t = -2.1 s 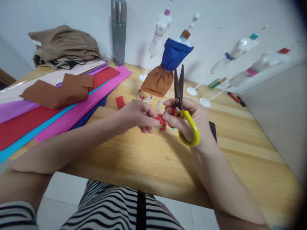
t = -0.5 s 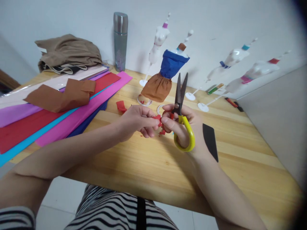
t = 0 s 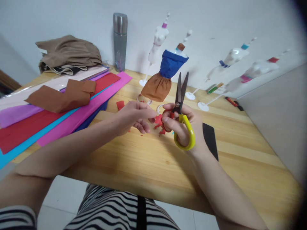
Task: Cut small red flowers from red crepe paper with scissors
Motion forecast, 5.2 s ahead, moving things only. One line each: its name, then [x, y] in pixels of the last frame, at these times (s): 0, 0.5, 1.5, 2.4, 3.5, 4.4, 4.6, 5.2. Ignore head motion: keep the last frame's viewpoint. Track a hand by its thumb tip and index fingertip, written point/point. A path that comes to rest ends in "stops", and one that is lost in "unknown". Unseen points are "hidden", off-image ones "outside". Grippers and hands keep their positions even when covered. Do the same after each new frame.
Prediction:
scissors with yellow and red handles: [178, 111] [172, 113] hidden [156, 122] stops
small red crepe paper flower piece: [158, 119] [156, 120] [153, 108] [153, 110] [152, 109] [152, 108] [152, 107] [150, 106]
left hand: [158, 116]/[154, 120] [156, 122]/[154, 121] [155, 109]/[152, 110] [153, 109]/[152, 111] [153, 109]/[151, 111] [152, 107]/[151, 111] [153, 107]/[151, 110] [151, 108]/[149, 107]

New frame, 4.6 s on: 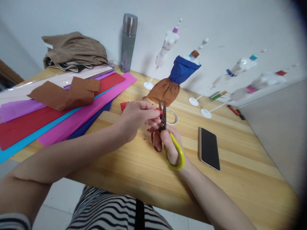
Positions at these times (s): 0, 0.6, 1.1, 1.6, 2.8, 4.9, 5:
scissors with yellow and red handles: [164, 128] [163, 129] [162, 129] [161, 129] [192, 122] hidden [165, 126]
small red crepe paper flower piece: [160, 112] [157, 111] [155, 112] [153, 113] [165, 122] [162, 114] [162, 114]
left hand: [161, 112]/[160, 115] [159, 113]/[157, 112] [155, 113]/[154, 113] [152, 113]/[152, 117] [166, 124]/[163, 125] [161, 116]/[160, 118] [160, 117]/[160, 118]
right hand: [161, 130]/[150, 134] [160, 131]/[150, 135] [157, 131]/[152, 137] [152, 132]/[151, 138] [164, 124]/[175, 114] unknown

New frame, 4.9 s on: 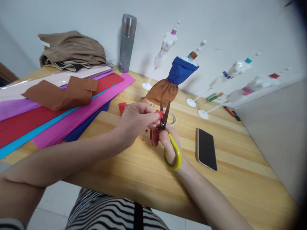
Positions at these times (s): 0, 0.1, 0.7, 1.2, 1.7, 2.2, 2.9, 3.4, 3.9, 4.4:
scissors with yellow and red handles: hidden [163, 127] [162, 128] [162, 127] [162, 127] [171, 125] [182, 124] [184, 122] [178, 126] [191, 118]
small red crepe paper flower piece: [160, 115] [160, 115] [159, 116] [159, 116] [159, 116] [160, 115] [164, 126] [161, 126] [161, 133] [167, 125]
left hand: [159, 117]/[159, 118] [159, 117]/[158, 119] [158, 118]/[156, 120] [157, 119]/[156, 120] [156, 117]/[157, 120] [159, 116]/[158, 119] [162, 126]/[159, 130] [160, 126]/[159, 129] [157, 134]/[157, 137] [172, 129]/[167, 129]

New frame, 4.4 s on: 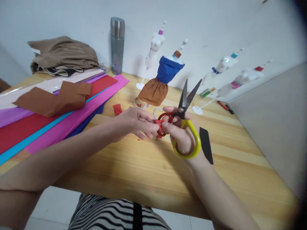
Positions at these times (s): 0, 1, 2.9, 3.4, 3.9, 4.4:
scissors with yellow and red handles: [181, 116] [160, 126] [158, 126] [158, 127] [159, 128] [164, 123]
small red crepe paper flower piece: [159, 124] [149, 111] hidden hidden hidden [149, 110]
left hand: [163, 127]/[159, 127] [151, 116]/[148, 119] unknown
right hand: [159, 123]/[163, 111] [160, 131]/[149, 132] [153, 129]/[147, 131] [153, 130]/[148, 133] [154, 131]/[148, 134] [164, 126]/[152, 129]

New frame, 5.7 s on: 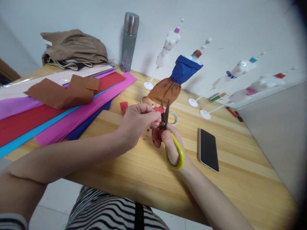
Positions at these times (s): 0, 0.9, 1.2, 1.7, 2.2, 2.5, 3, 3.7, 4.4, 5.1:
scissors with yellow and red handles: [165, 127] [164, 127] [164, 127] [164, 127] [165, 128] [164, 128] [164, 128] [164, 129] [196, 123] [191, 125]
small red crepe paper flower piece: [159, 111] [158, 110] [158, 110] [158, 110] [159, 109] [158, 108] [157, 108] [157, 108] [162, 119] [163, 125]
left hand: [159, 115]/[158, 119] [159, 116]/[157, 118] [158, 116]/[157, 119] [158, 114]/[156, 119] [158, 114]/[157, 117] [160, 111]/[156, 114] [161, 112]/[154, 114] [161, 112]/[155, 113] [161, 123]/[159, 121] [168, 130]/[158, 131]
right hand: [163, 130]/[152, 132] [160, 129]/[153, 134] [161, 128]/[153, 133] [161, 128]/[151, 132] [161, 129]/[151, 132] [160, 130]/[151, 133] [160, 130]/[150, 133] [161, 130]/[150, 134] [167, 125]/[176, 116] [163, 128]/[172, 113]

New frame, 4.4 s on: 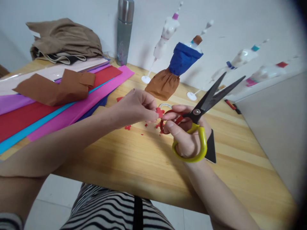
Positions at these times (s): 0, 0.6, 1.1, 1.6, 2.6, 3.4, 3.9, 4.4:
scissors with yellow and red handles: [194, 116] [189, 118] [187, 118] [189, 116] hidden [178, 119] [186, 113] [180, 116]
small red crepe paper flower piece: [160, 113] [161, 120] [160, 121] [159, 120] [161, 123] [160, 127] [163, 123] [161, 111]
left hand: [158, 117]/[157, 116] [165, 124]/[155, 126] [162, 125]/[155, 127] [158, 124]/[153, 125] [156, 126]/[154, 126] [156, 131]/[153, 133] [163, 131]/[162, 129] [162, 117]/[158, 120]

